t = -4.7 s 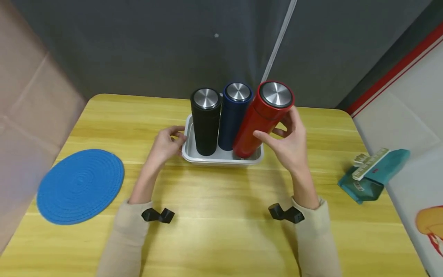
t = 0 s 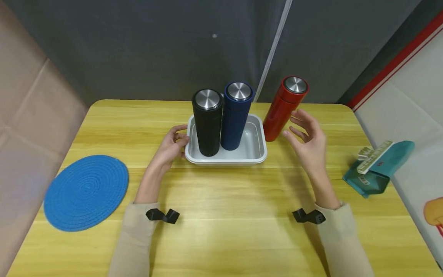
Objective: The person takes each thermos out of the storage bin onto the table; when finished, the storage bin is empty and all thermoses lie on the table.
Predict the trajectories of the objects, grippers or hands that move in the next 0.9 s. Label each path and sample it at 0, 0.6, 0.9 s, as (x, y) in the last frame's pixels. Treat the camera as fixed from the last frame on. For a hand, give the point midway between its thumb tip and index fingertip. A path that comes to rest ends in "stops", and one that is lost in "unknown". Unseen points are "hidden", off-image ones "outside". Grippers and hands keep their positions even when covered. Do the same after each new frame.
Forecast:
right hand: (292, 120) (257, 119) (244, 118)

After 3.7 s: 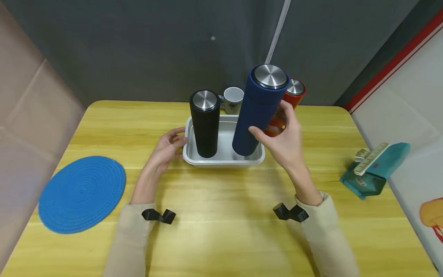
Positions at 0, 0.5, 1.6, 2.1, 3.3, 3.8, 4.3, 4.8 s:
dark blue thermos: (258, 111) (280, 108) (308, 116) (309, 118) (307, 112) stops
right hand: (262, 115) (284, 113) (312, 118) (315, 118) (309, 112) (311, 112) (313, 115) (313, 128)

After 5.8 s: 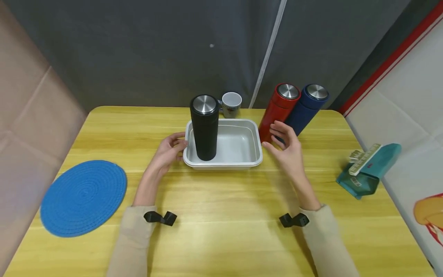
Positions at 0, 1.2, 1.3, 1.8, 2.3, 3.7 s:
black thermos: (205, 129) (205, 129) (205, 129) (206, 128) (206, 128) (232, 114)
right hand: (270, 133) (213, 128) (211, 128) (208, 128) (208, 128) (234, 114)

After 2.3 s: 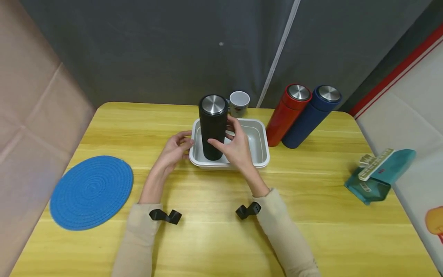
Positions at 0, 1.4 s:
black thermos: (213, 128) (240, 114)
right hand: (215, 128) (243, 115)

